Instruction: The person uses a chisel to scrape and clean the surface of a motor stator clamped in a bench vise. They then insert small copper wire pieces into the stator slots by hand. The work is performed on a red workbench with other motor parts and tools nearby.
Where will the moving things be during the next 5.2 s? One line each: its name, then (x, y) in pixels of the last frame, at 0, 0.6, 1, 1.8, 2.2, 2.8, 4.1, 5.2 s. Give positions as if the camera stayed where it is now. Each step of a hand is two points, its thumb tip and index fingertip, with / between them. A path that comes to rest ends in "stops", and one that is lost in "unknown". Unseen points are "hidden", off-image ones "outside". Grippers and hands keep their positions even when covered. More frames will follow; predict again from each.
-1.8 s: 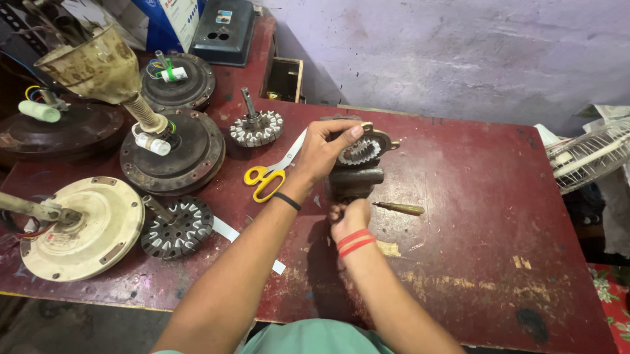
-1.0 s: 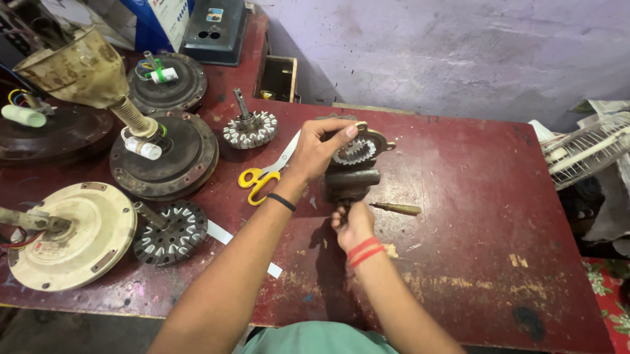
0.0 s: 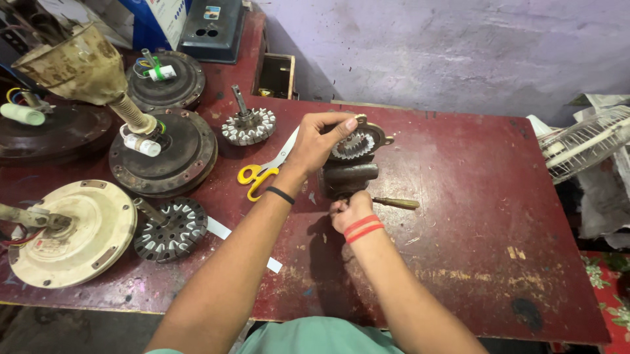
left hand: (354, 124)/(359, 120) (352, 121)/(355, 118) (353, 123)/(356, 120) (354, 124)/(357, 120) (354, 124)/(357, 120) (353, 126)/(356, 122) (333, 112)/(341, 111) (345, 134)/(349, 123)
right hand: (353, 191)/(349, 192) (346, 190)/(346, 188) (347, 199)/(342, 197) (347, 190)/(342, 191) (349, 201)/(344, 197) (352, 193)/(349, 192) (349, 198)/(346, 201) (364, 195)/(366, 192)

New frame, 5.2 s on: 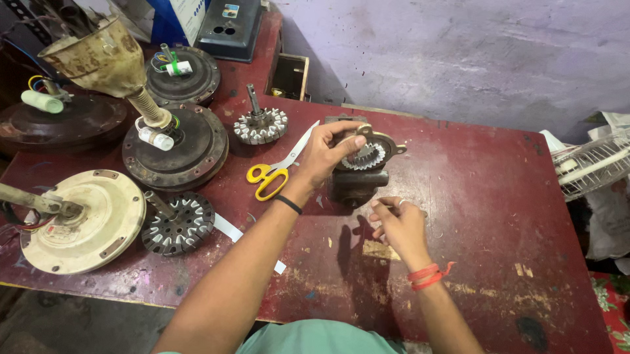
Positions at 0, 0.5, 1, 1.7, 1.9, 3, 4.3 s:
small chisel with yellow-brown handle: (392, 209) (397, 207) (397, 214) (401, 192) (394, 195) (362, 187) (382, 189)
right hand: (375, 203)/(377, 200) (398, 215)/(397, 202) (405, 210)/(389, 196) (391, 196)/(390, 193) (382, 197)/(383, 194) (355, 191)/(362, 197) (380, 191)/(382, 181)

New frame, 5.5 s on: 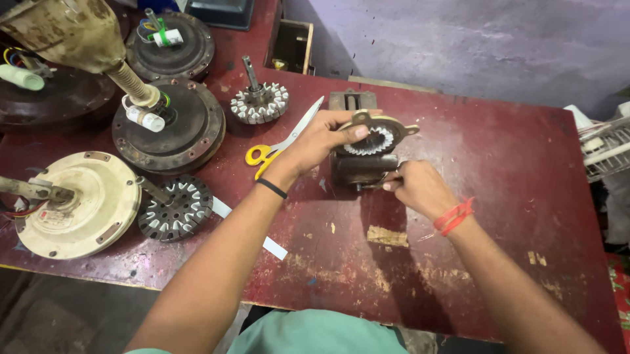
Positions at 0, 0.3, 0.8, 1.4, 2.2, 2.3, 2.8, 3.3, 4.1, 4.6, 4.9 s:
ring-shaped motor stator with mounting lugs: (370, 136) (372, 135) (365, 134) (377, 134) (377, 125) (375, 139) (371, 131) (371, 132) stops
small chisel with yellow-brown handle: (388, 180) (390, 179) (383, 182) (383, 186) (282, 210) (282, 218) (353, 244) stops
left hand: (366, 132)/(378, 118) (370, 135)/(382, 120) (356, 156)/(353, 126) (371, 145)/(369, 128) (366, 140)/(370, 120) (367, 148)/(366, 131) (364, 144)/(365, 121) (363, 145)/(363, 135) (371, 141)/(372, 117) (362, 116)/(370, 111) (367, 120)/(372, 115)
right hand: (392, 185)/(386, 181) (388, 186)/(390, 181) (386, 183)/(381, 180) (380, 186)/(381, 182) (292, 204)/(293, 195) (290, 212)/(288, 203) (369, 205)/(366, 205) (355, 186)/(352, 187) stops

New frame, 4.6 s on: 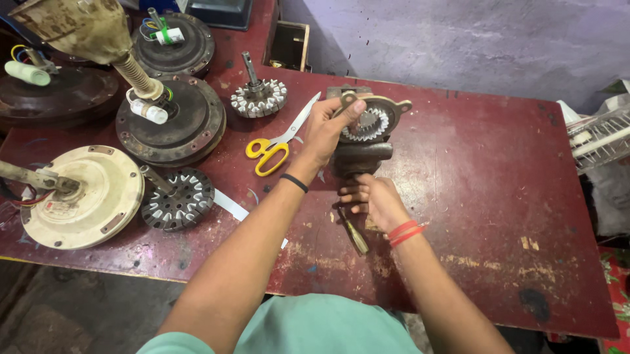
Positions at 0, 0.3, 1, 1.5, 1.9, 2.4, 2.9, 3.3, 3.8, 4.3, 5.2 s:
left hand: (364, 102)/(372, 98) (369, 106)/(374, 102) (367, 113)/(372, 110) (363, 114)/(370, 108) (360, 115)/(367, 103) (356, 113)/(360, 102) (366, 113)/(368, 103) (375, 116)/(381, 102) stops

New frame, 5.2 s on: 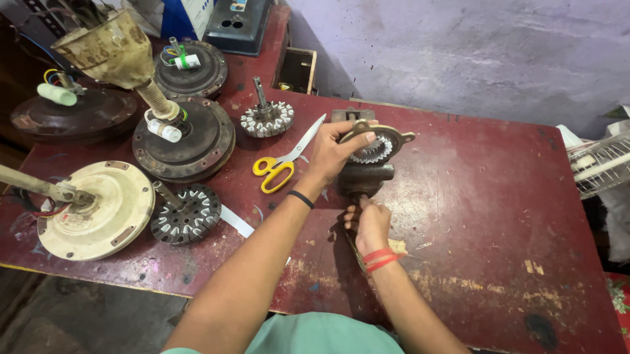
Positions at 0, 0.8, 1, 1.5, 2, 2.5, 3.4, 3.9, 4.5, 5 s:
small chisel with yellow-brown handle: (359, 258) (359, 258) (359, 258) (359, 258) (359, 258) (359, 258) (377, 202) (367, 188) (395, 193) (409, 197)
right hand: (365, 202)/(360, 203) (360, 199)/(357, 198) (362, 198)/(357, 202) (362, 202)/(358, 202) (363, 197)/(358, 200) (361, 196)/(359, 196) (374, 205)/(378, 199) (355, 190)/(364, 188) (390, 189)/(390, 193) (408, 198)/(408, 193)

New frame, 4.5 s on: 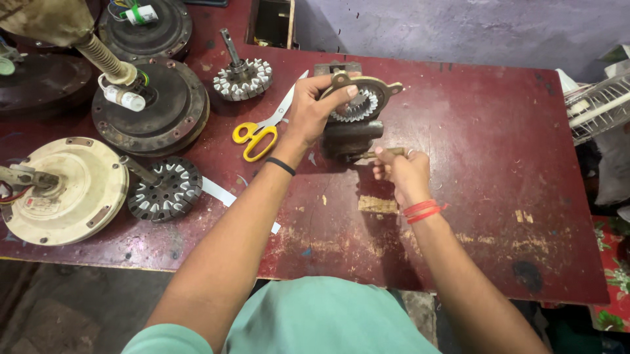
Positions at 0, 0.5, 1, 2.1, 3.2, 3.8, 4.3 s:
small chisel with yellow-brown handle: (384, 153) (399, 157) (387, 179) (372, 169) (318, 181) (322, 163) (326, 159)
left hand: (354, 91)/(358, 80) (353, 92)/(359, 81) (352, 92)/(358, 81) (323, 100)/(320, 65) (317, 197)/(321, 174) (317, 169)/(316, 161) (318, 164)/(317, 160)
right hand: (379, 150)/(379, 154) (398, 158)/(398, 152) (340, 161)/(351, 162) (362, 166)/(373, 155) (323, 174)/(330, 176) (364, 168)/(370, 165) (344, 143)/(376, 116)

